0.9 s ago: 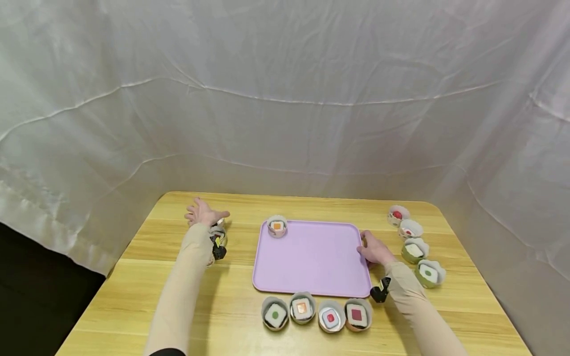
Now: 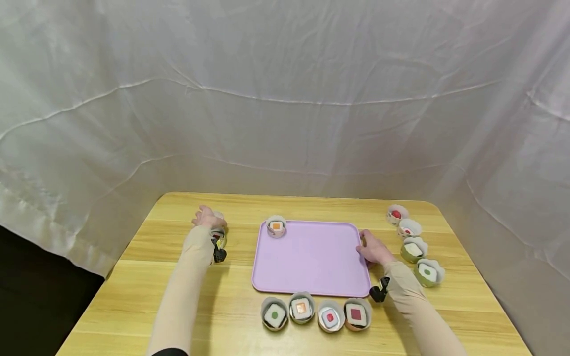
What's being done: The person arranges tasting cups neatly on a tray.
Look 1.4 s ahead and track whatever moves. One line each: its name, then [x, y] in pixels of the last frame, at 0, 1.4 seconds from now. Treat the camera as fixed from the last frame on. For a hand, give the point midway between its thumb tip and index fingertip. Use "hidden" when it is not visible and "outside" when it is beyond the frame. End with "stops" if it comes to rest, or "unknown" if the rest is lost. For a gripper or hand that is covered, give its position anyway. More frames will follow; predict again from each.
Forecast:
paper cup with white rice ball: [217, 218] [223, 207]
left hand: [215, 215] [225, 205]

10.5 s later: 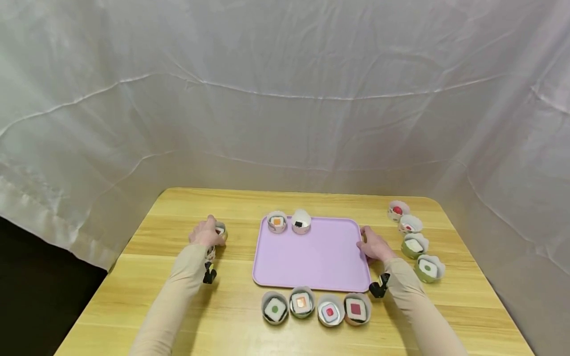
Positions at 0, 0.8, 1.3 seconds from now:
paper cup with maroon-square sushi: [217, 232] [223, 225] [233, 218]
left hand: [221, 235] [226, 227] [238, 219]

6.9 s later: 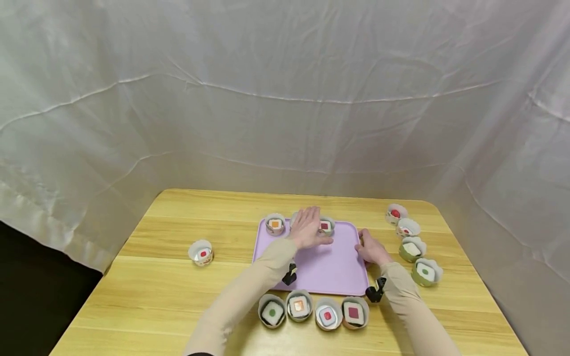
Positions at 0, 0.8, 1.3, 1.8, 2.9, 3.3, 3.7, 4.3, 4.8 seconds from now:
paper cup with red-dot white sushi: [201, 253] [201, 253] [201, 253] hidden [201, 252] [202, 250] [202, 249] [211, 240] [226, 235]
left hand: [326, 222] [303, 230] [261, 228] [221, 233] [206, 253] [211, 254] [211, 252] [219, 242] [232, 236]

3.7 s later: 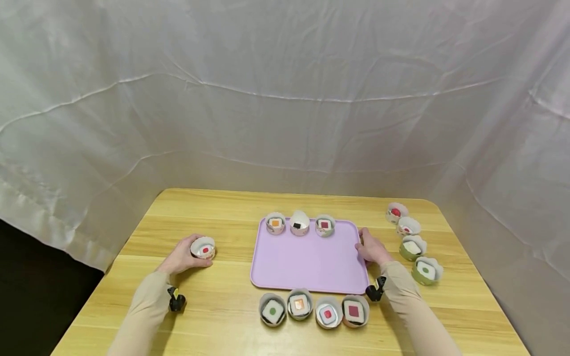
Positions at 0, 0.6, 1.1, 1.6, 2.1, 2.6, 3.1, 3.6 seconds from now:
paper cup with red-dot white sushi: [203, 248] [212, 239] [226, 234] [238, 230] [260, 226] [283, 225] [303, 220] [322, 211]
left hand: [211, 251] [220, 241] [233, 235] [244, 230] [266, 226] [290, 226] [309, 220] [327, 211]

